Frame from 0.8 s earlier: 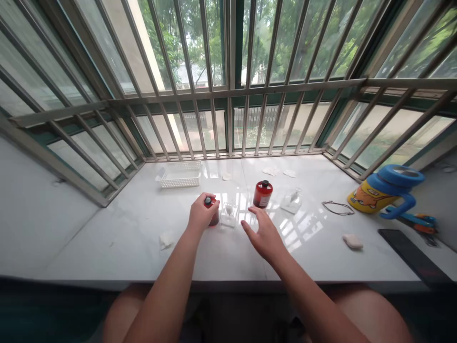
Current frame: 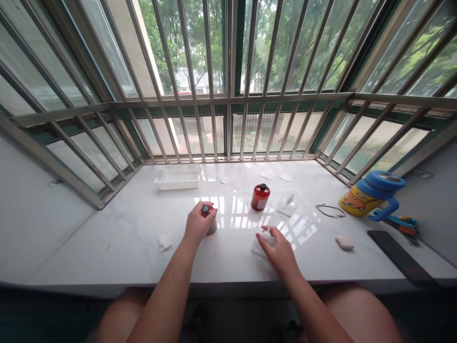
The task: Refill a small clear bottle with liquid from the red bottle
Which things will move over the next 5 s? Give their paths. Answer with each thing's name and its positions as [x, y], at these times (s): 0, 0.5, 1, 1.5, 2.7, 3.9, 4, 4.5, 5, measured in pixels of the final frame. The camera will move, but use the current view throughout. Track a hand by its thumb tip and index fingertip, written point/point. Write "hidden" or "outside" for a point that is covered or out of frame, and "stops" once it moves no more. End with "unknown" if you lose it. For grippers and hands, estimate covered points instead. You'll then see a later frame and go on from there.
black bottle cap: [205, 210] [209, 215] [208, 215] [208, 215] [207, 214] [167, 219] stops
small clear square bottle: [261, 245] [253, 244] [248, 243] [248, 245] [247, 241] stops
white pump top with tube: [267, 237] [260, 237] [254, 235] stops
left hand: [216, 210]/[212, 208] [215, 211]/[213, 211] [220, 214]/[211, 212] [220, 214]/[209, 208] [209, 220]/[208, 211] [170, 220]/[171, 220] [171, 218]/[174, 219] [169, 218]/[171, 217] [167, 217]/[169, 219]
right hand: [259, 234]/[261, 230] [252, 234]/[262, 232] [247, 232]/[254, 232] [246, 233]/[253, 231] [248, 233]/[254, 230] [248, 234]/[254, 230] [248, 234]/[254, 230] [248, 233]/[254, 230] [249, 233]/[252, 234]

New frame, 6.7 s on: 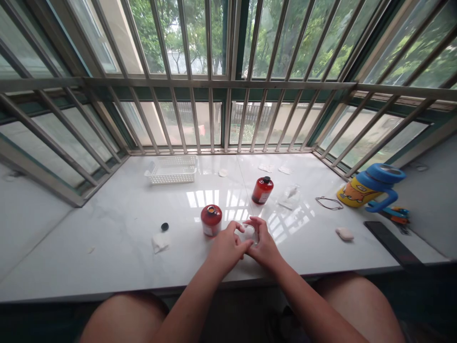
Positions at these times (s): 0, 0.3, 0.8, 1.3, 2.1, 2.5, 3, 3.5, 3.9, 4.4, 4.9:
red bottle with white label: [211, 220] [211, 220] [211, 220] [211, 220] [211, 220] [211, 220] [211, 220] [210, 222] [217, 253] [258, 253] [268, 238]
small clear square bottle: [249, 235] [250, 236] [249, 237] [252, 235] [249, 236] [248, 236] [249, 235] [238, 237] stops
white pump top with tube: [248, 231] [248, 232] [247, 232] [245, 226] [177, 213] [170, 233] [162, 239] stops
left hand: [251, 243]/[245, 232] [250, 239]/[249, 228] [252, 243]/[246, 228] [251, 231]/[248, 223] [179, 222]/[177, 208] [170, 236]/[172, 232] [212, 222]/[200, 204] [221, 231]/[209, 207] [228, 288]/[220, 224] [238, 264]/[230, 215] [240, 247]/[234, 225]
right hand: [242, 244]/[251, 219] [240, 244]/[251, 219] [241, 243]/[251, 220] [239, 244]/[251, 220] [238, 245]/[250, 221] [238, 245]/[249, 222] [237, 245]/[249, 222] [232, 253]/[240, 220] [234, 297]/[234, 233] [243, 268]/[252, 237] [260, 246]/[271, 227]

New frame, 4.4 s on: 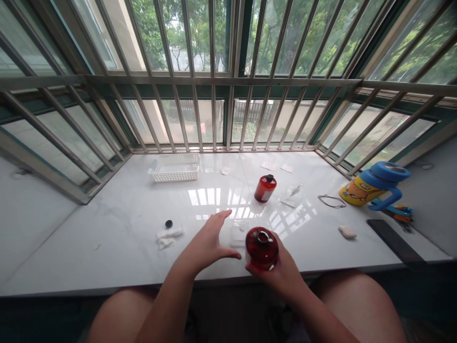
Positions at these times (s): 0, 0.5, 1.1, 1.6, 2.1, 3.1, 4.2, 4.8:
red bottle with white label: [261, 250] [270, 235] [266, 229] [263, 225] [264, 223] [266, 219] stops
small clear square bottle: [239, 235] [238, 233] [228, 226] [235, 231] stops
left hand: [242, 260]/[234, 212] [243, 244]/[237, 223] [236, 237]/[224, 212] [244, 246]/[233, 215] [245, 248]/[234, 217] stops
right hand: [247, 264]/[256, 234] [263, 243]/[274, 225] [253, 235]/[270, 219] [264, 229]/[262, 211] [269, 226]/[258, 209] [268, 222]/[258, 210] stops

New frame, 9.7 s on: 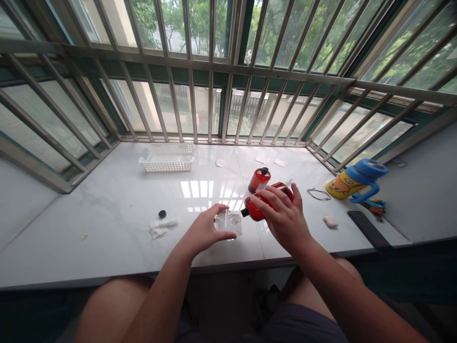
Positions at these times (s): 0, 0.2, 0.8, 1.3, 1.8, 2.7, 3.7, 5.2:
red bottle with white label: [266, 203] [266, 203] [263, 201] [261, 201] [259, 200] [258, 200] [252, 217] [248, 219]
black bottle cap: [162, 213] [162, 213] [162, 213] [162, 213] [162, 213] [162, 213] [162, 213] [216, 213]
left hand: [236, 236]/[230, 211] [236, 236]/[230, 211] [235, 236]/[230, 211] [235, 237]/[230, 212] [236, 236]/[229, 211] [236, 236]/[229, 211] [230, 229]/[223, 206] [216, 212]/[213, 207]
right hand: [267, 206]/[252, 200] [267, 206]/[252, 200] [266, 206]/[249, 201] [261, 205]/[246, 201] [257, 206]/[243, 202] [257, 204]/[242, 204] [244, 224]/[255, 205] [254, 249]/[252, 235]

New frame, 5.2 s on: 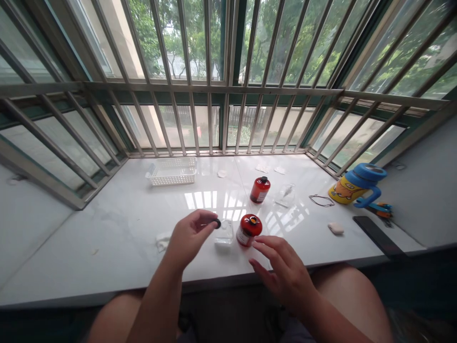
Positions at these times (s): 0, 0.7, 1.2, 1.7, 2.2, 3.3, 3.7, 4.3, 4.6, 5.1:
red bottle with white label: [248, 231] [248, 231] [250, 227] [250, 227] [250, 228] [284, 220] stops
black bottle cap: [217, 224] [259, 220] [252, 221] [252, 220] [252, 221] [294, 207] stops
white pump top with tube: [164, 237] [164, 237] [164, 237] [164, 237] [164, 237] [180, 225] [226, 221] [228, 219] [228, 218] [224, 226]
left hand: [217, 223]/[215, 218] [244, 239]/[243, 217] [255, 237]/[250, 211] [254, 237]/[249, 212] [253, 237]/[248, 212] [184, 224]/[182, 224] [227, 224]/[224, 217] [227, 243]/[223, 212] [227, 241]/[225, 215] [229, 240]/[225, 212]
right hand: [255, 259]/[252, 245] [259, 226]/[259, 218] [256, 224]/[247, 215] [254, 232]/[259, 224] [256, 231]/[264, 223] [289, 216]/[293, 205] [235, 237]/[238, 218] [231, 223]/[231, 217] [233, 224]/[233, 216] [227, 233]/[228, 222]

